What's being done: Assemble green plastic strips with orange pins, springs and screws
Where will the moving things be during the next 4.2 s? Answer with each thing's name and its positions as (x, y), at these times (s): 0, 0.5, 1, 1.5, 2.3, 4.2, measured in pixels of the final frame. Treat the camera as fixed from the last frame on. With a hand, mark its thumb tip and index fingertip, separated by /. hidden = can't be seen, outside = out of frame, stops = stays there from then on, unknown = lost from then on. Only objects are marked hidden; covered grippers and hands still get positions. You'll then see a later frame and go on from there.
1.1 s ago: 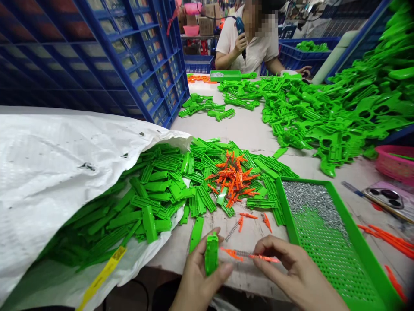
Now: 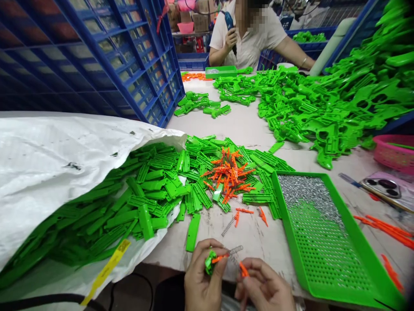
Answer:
green ribbed strip: (210, 263) (208, 267) (202, 243) (223, 275) (220, 277) (203, 306)
orange pin with spring: hidden (260, 256) (246, 243) (246, 241) (219, 256) (202, 280)
orange pin with spring: (222, 257) (216, 260) (214, 238) stops
left hand: (225, 256)/(227, 256) (221, 252)/(222, 260) (211, 243)/(214, 235) (222, 267)/(227, 254) (220, 276)/(220, 255) (196, 289)/(201, 272)

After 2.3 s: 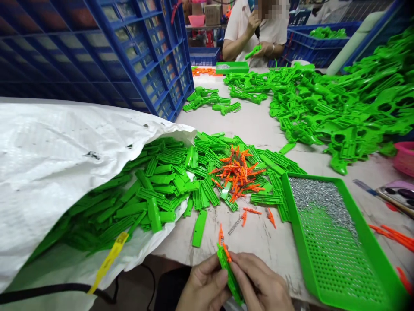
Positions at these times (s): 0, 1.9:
green ribbed strip: (229, 274) (211, 301)
orange pin with spring: (227, 253) (210, 276)
left hand: (229, 273)/(229, 253) (205, 284)/(210, 268)

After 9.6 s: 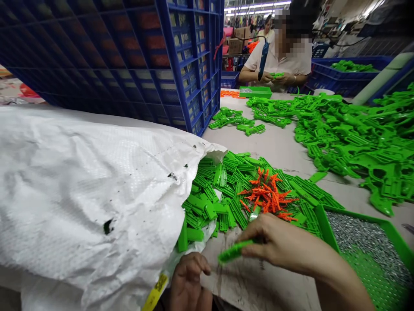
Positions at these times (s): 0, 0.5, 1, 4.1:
bunch of green ribbed strips: (234, 251) (225, 263) (215, 275) (240, 300)
right hand: (238, 250)/(234, 252) (191, 187)/(190, 190) (218, 208)/(217, 214) unknown

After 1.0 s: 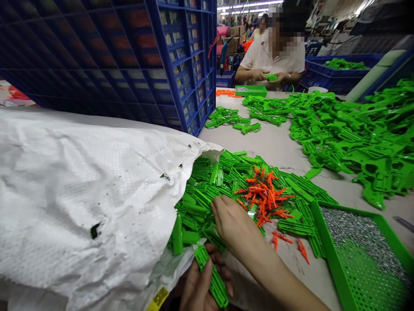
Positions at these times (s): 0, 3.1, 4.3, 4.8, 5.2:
bunch of green ribbed strips: (212, 276) (237, 299) outside outside outside
left hand: (210, 262)/(211, 248) (235, 294)/(239, 279) outside/(268, 280) (260, 303)/(258, 283) (263, 298)/(260, 271)

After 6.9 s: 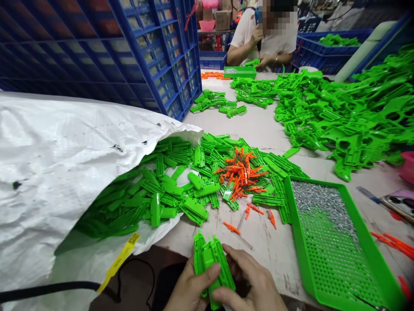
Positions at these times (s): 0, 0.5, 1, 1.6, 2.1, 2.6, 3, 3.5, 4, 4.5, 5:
orange pin with spring: (234, 230) (234, 230) (234, 230) (230, 229) (218, 247) (219, 251) (207, 251) (200, 258) (225, 251) (231, 244) (240, 259)
bunch of green ribbed strips: (213, 266) (219, 266) (218, 266) (203, 272) (210, 267) (209, 269) (202, 269) (196, 277) (218, 266) (226, 264) (226, 271)
flat green cover strip: (196, 207) (196, 207) (196, 207) (196, 207) (196, 207) (196, 207) (196, 207) (200, 211) (261, 241) (238, 261) (245, 288)
left hand: (220, 265)/(220, 251) (218, 265)/(219, 250) (220, 261)/(221, 251) (208, 265)/(208, 254) (219, 268)/(214, 253) (221, 271)/(217, 254) (211, 267)/(209, 254) (197, 270)/(201, 258) (226, 264)/(224, 255) (238, 268)/(232, 252) (242, 287)/(235, 264)
right hand: (222, 280)/(221, 249) (227, 284)/(224, 273) unknown

